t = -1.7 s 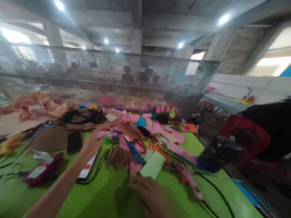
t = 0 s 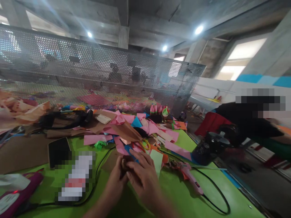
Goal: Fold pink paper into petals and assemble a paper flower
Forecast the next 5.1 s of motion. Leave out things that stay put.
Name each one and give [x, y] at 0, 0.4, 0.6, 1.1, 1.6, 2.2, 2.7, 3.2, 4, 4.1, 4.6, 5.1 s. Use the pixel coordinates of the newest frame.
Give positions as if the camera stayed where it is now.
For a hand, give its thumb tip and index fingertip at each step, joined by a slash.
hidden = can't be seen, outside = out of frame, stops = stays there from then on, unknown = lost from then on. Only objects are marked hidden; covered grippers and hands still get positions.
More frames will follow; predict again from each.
rolled brown paper cone: [124, 165] [126, 161] [128, 163] [127, 163] [129, 162] [129, 161] [137, 172] [140, 172] [140, 179] [134, 172] [109, 147] hidden
brown paper sheet: [124, 131] [124, 131] [124, 131] [124, 131] [124, 131] [124, 131] [127, 130] [126, 115] [128, 117] stops
left hand: [131, 169]/[127, 155] [132, 166]/[130, 153] [133, 170]/[131, 155] [133, 168]/[131, 153] [135, 170]/[135, 154] [135, 168]/[136, 152] [142, 178]/[143, 171] [142, 179]/[144, 171] [141, 185]/[144, 177] [139, 174]/[139, 169] [110, 151]/[108, 141] [107, 146]/[109, 136]
right hand: [132, 172]/[126, 166] [132, 166]/[128, 164] [135, 168]/[131, 167] [135, 169]/[129, 164] [133, 170]/[128, 163] [134, 169]/[130, 164] [138, 133]/[136, 128] [138, 112]/[135, 110] [141, 153]/[139, 153] [143, 152]/[140, 153] [157, 141]/[154, 141] [157, 142]/[153, 142]

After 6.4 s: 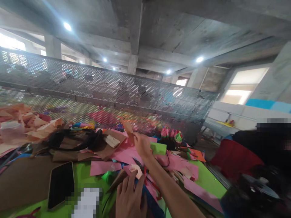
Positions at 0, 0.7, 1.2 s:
brown paper sheet: [129, 130] [108, 143] [108, 143]
left hand: [135, 196]/[143, 175] [135, 194]/[143, 179] [139, 197]/[145, 184]
right hand: [135, 138]/[132, 135] [145, 140]/[146, 138] unknown

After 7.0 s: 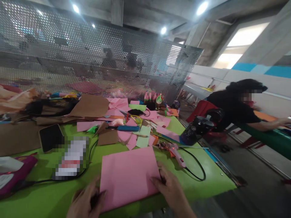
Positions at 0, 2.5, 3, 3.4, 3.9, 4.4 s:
right hand: [151, 175]/[149, 169] [151, 173]/[146, 170] [152, 173]/[146, 171] [152, 173]/[146, 170] [154, 174]/[147, 168] outside/[122, 202]

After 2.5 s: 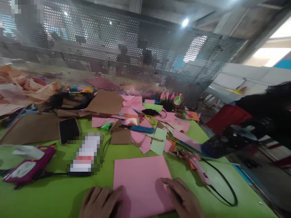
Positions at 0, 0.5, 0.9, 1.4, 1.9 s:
right hand: [167, 187]/[161, 181] [168, 187]/[161, 183] [169, 186]/[161, 181] [171, 188]/[162, 179] outside/[135, 216]

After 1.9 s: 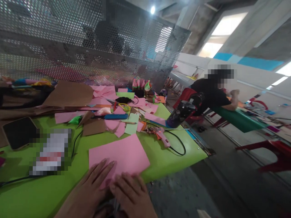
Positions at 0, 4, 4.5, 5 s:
large folded pink paper: [118, 159] [114, 154] stops
smartphone with lit screen: [50, 153] [58, 139] [48, 137] [43, 148]
left hand: [107, 196]/[121, 178] [60, 146]/[52, 129] [51, 144]/[36, 128] [54, 144]/[39, 130]

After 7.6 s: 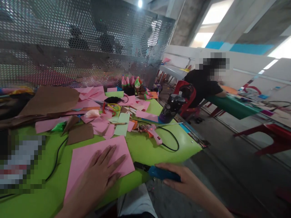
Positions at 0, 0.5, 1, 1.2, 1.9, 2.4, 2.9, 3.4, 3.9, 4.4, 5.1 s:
blue utility knife: [161, 174] [161, 175] [157, 177] [158, 178] [148, 190] [163, 177] [161, 178] [163, 178] [164, 178] [164, 179] [153, 184]
right hand: [164, 180]/[155, 166] [164, 182]/[154, 169] [161, 184]/[152, 170] [160, 185]/[151, 171] [150, 198]/[141, 182] [164, 182]/[158, 168] [163, 184]/[157, 169] [164, 184]/[157, 168] [165, 183]/[159, 169] [165, 184]/[159, 170] [154, 191]/[147, 175]

